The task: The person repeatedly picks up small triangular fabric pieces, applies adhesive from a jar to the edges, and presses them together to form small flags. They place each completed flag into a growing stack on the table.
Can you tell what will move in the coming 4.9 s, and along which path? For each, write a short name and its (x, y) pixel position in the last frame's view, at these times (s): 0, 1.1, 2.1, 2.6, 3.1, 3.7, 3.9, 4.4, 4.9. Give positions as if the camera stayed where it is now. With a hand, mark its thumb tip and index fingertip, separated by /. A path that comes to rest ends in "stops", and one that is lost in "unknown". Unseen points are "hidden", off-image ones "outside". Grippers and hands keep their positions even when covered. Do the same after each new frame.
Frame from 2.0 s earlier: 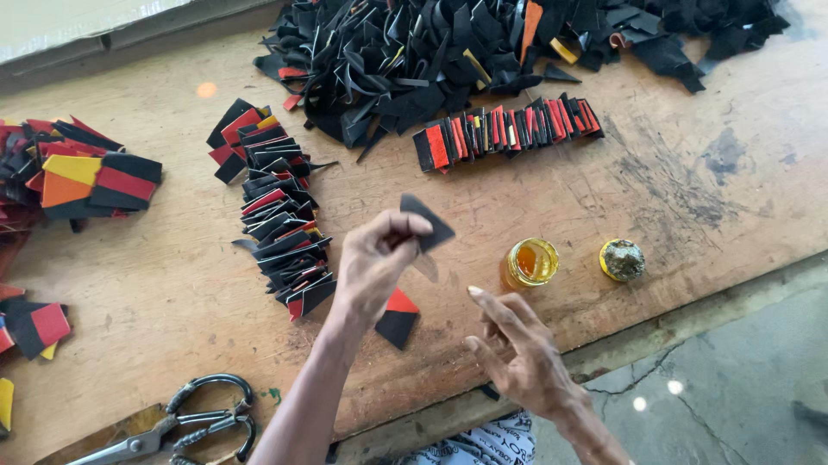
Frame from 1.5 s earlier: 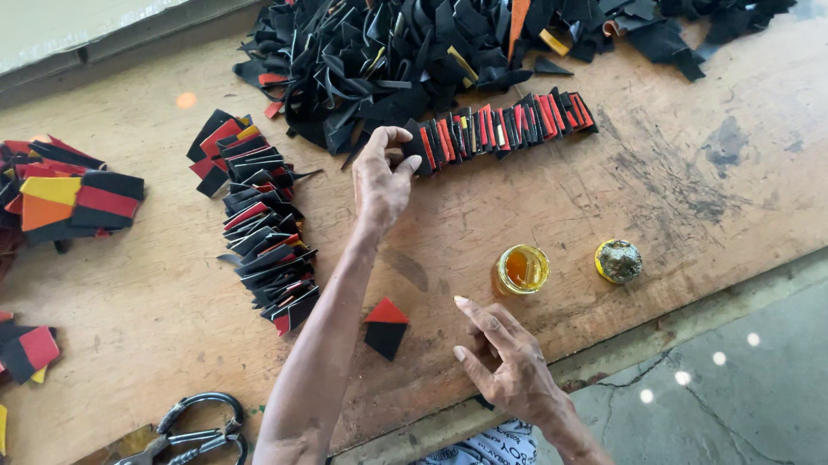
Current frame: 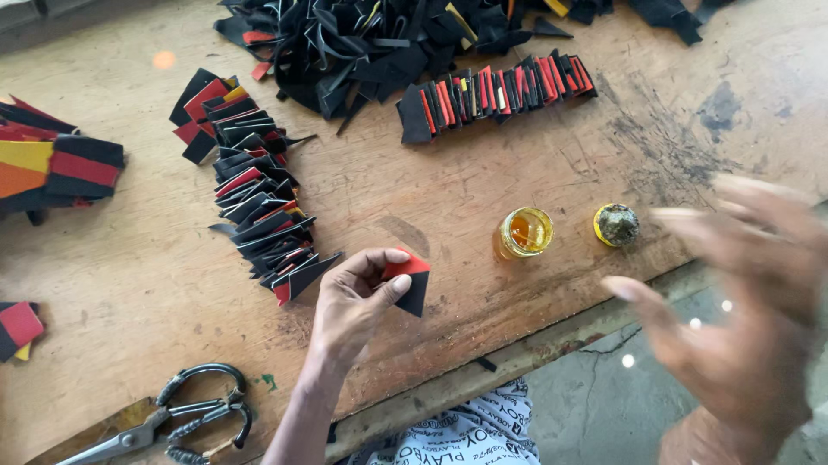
black fabric piece with red corner: (409, 282) (421, 277) (403, 197) (406, 113) (408, 117) stops
left hand: (407, 280)/(403, 261) (411, 276)/(410, 265) (397, 219)/(402, 198) (404, 118)/(398, 108) (415, 133)/(399, 113) (268, 267)/(224, 221) (264, 294)/(216, 248) (296, 301)/(289, 278) (277, 294)/(265, 281)
right hand: (602, 288)/(650, 230) (445, 346)/(439, 310) (453, 316)/(456, 265) (460, 314)/(461, 265) stops

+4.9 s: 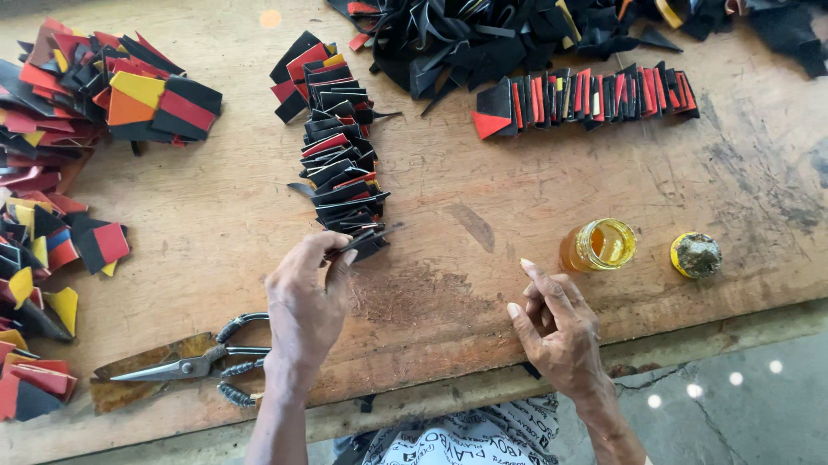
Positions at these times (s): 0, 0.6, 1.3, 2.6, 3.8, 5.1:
black triangular fabric piece: (367, 239) (477, 257) (476, 252) (514, 267) (505, 195) (511, 98)
left hand: (349, 253)/(343, 239) (461, 265)/(460, 235) (466, 261)/(464, 243) (492, 280)/(502, 247) (483, 215)/(495, 199) (456, 266)/(451, 229)
right hand: (514, 308)/(527, 264) (624, 312)/(635, 256) (626, 322)/(643, 277) (504, 345)/(535, 267) (528, 319)/(554, 266) (596, 289)/(610, 244)

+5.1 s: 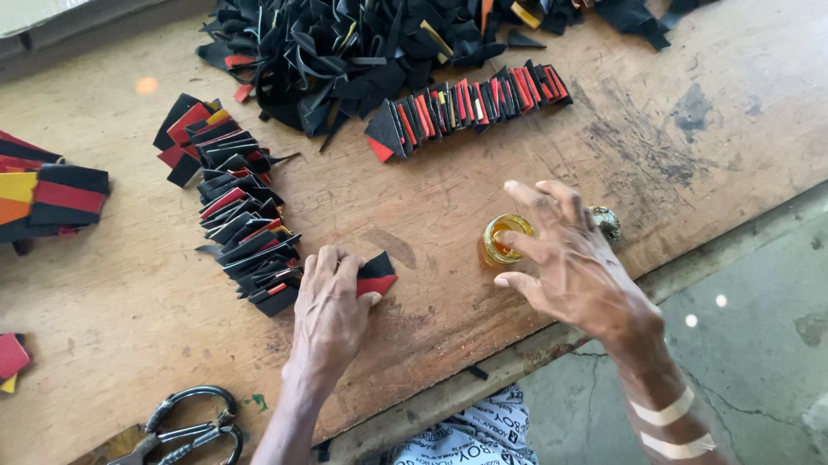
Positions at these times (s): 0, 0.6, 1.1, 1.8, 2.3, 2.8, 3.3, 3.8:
red and black fabric piece: (375, 276) (388, 286) (392, 279) (395, 278) (391, 271) (369, 279) (362, 145) (374, 133)
left hand: (374, 297)/(359, 263) (386, 287)/(384, 257) (388, 279)/(379, 258) (392, 288)/(395, 259) (389, 280)/(391, 251) (385, 288)/(376, 273) (379, 153)/(360, 140) (382, 141)/(373, 124)
right hand: (502, 286)/(503, 241) (506, 289)/(507, 245) (528, 328)/(561, 266) (428, 363)/(424, 291) (427, 376)/(403, 345) (439, 321)/(446, 260) (428, 333)/(428, 275) (427, 334)/(428, 274)

